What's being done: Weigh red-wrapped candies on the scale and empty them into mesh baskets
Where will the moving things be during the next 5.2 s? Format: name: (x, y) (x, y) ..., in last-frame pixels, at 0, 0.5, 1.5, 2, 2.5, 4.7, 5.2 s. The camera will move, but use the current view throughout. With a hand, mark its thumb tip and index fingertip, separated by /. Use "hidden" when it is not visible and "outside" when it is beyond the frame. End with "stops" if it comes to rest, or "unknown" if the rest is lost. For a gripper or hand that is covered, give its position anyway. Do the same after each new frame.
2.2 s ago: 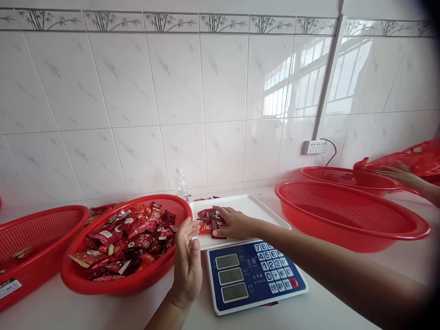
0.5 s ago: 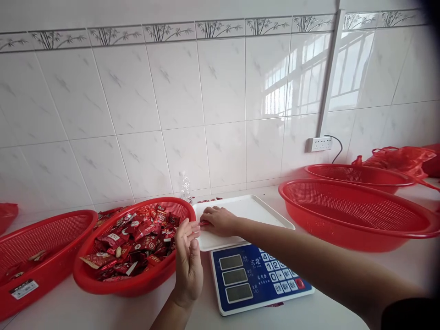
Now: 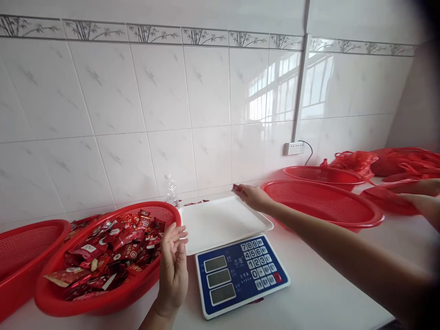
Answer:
bunch of red-wrapped candies: (236, 189) (305, 209) hidden hidden hidden hidden hidden
left hand: (179, 243)/(175, 225) (183, 243)/(179, 226) (118, 291)/(126, 283) (154, 256)/(145, 256) unknown
right hand: (236, 191)/(236, 194) (292, 184)/(292, 184) (236, 229)/(230, 229) (236, 230)/(230, 231) (236, 230)/(230, 231) (236, 233)/(229, 235) (237, 232)/(230, 235)

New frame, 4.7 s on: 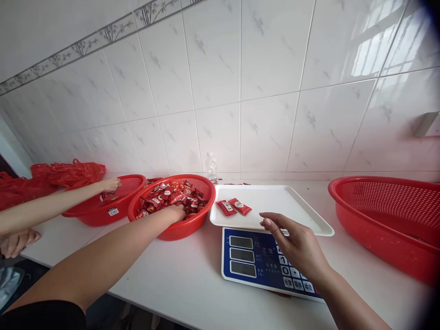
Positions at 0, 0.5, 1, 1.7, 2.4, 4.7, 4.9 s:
red candy packet with round logo: (240, 206) (240, 206) (240, 206) (240, 206) (249, 203) (252, 202) (252, 202)
red candy packet with gold print: hidden hidden hidden (232, 212) (243, 216) (238, 213) (238, 213)

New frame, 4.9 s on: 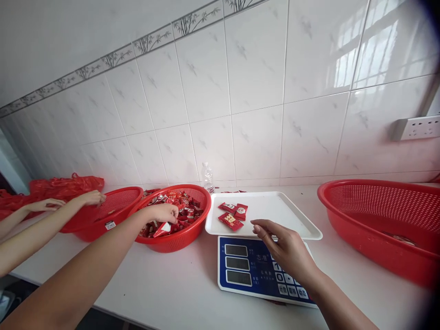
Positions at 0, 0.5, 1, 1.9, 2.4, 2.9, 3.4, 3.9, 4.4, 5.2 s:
red candy packet with white label: (228, 208) (228, 208) (228, 208) (228, 208) (228, 208) (228, 208) (223, 206) (222, 201) (245, 181) hidden
red candy packet with gold print: (230, 222) (230, 222) (230, 222) (241, 225) (240, 221) (240, 221) (232, 216) (246, 224) (261, 204) hidden
small red-wrapped candy: hidden (183, 204) (215, 199) (224, 214) (229, 222) (225, 217) (225, 217) hidden hidden hidden
left hand: (176, 224)/(175, 220) (186, 203)/(185, 202) (215, 194)/(216, 195) (245, 216)/(238, 202) (244, 200)/(242, 194) (211, 222)/(213, 208) (206, 221)/(206, 205) (207, 223)/(208, 207) (208, 223)/(210, 209) (211, 225)/(214, 212)
right hand: (257, 227)/(250, 227) (257, 227)/(251, 227) (259, 225)/(252, 225) (259, 224)/(252, 225) (261, 224)/(252, 222) (257, 222)/(251, 217) (218, 226)/(220, 203) (222, 206)/(220, 202) (249, 180)/(248, 176) (375, 195)/(384, 190)

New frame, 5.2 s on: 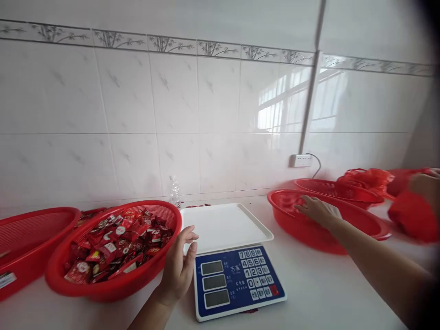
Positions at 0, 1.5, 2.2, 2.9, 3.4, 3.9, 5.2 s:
red candy packet with white lettering: hidden hidden (161, 200) (189, 216) (209, 228) stops
left hand: (192, 244)/(194, 229) (188, 258)/(192, 267) (193, 256)/(196, 265) (192, 268)/(197, 252) (189, 255)/(193, 243) (195, 257)/(203, 249) (196, 244)/(202, 246)
right hand: (295, 202)/(297, 198) (141, 250)/(141, 242) (164, 208)/(166, 205) (166, 242)/(161, 234) (137, 249)/(137, 246) (144, 232)/(145, 227) (190, 198)/(190, 200)

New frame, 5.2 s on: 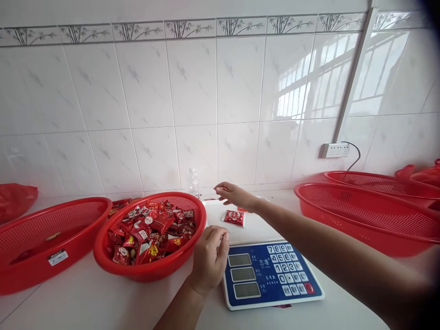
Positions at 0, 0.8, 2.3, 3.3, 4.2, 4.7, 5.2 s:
orange-red wrapped candy: (243, 210) (243, 210) (243, 210) (243, 210) (243, 210) (243, 210) (252, 212)
red and white wrapped candy: hidden hidden (269, 215) (263, 213) (258, 215) (257, 216) (265, 215)
dark red wrapped candy: hidden hidden (194, 221) (233, 211) (244, 213) (238, 210) (239, 209)
left hand: (226, 237)/(232, 239) (226, 236)/(232, 239) (190, 236)/(194, 231) (232, 218)/(234, 211) (260, 216)/(250, 209) (236, 211)/(235, 204) (262, 215)/(257, 218)
right hand: (214, 190)/(213, 193) (242, 208)/(237, 200) (265, 233)/(257, 232) (271, 212)/(261, 214) (265, 221)/(258, 211) (262, 222)/(255, 215) (264, 217)/(256, 213)

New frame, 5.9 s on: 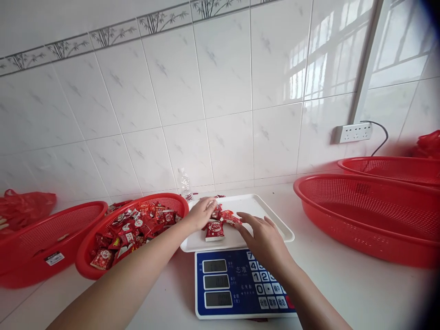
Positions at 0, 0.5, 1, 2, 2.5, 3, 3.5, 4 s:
red candy packet with white lettering: (214, 230) (214, 230) (219, 228) (227, 225) stops
small red-wrapped candy: hidden hidden hidden hidden hidden hidden (168, 214) (207, 221)
left hand: (217, 200)/(219, 201) (225, 202)/(224, 200) (217, 201)/(215, 215) (212, 218)/(212, 207) unknown
right hand: (238, 221)/(234, 215) (237, 224)/(231, 217) (223, 239)/(219, 238) (236, 230)/(234, 232) (235, 230)/(232, 224) (234, 230)/(231, 223) (234, 228)/(232, 222) (236, 227)/(232, 221)

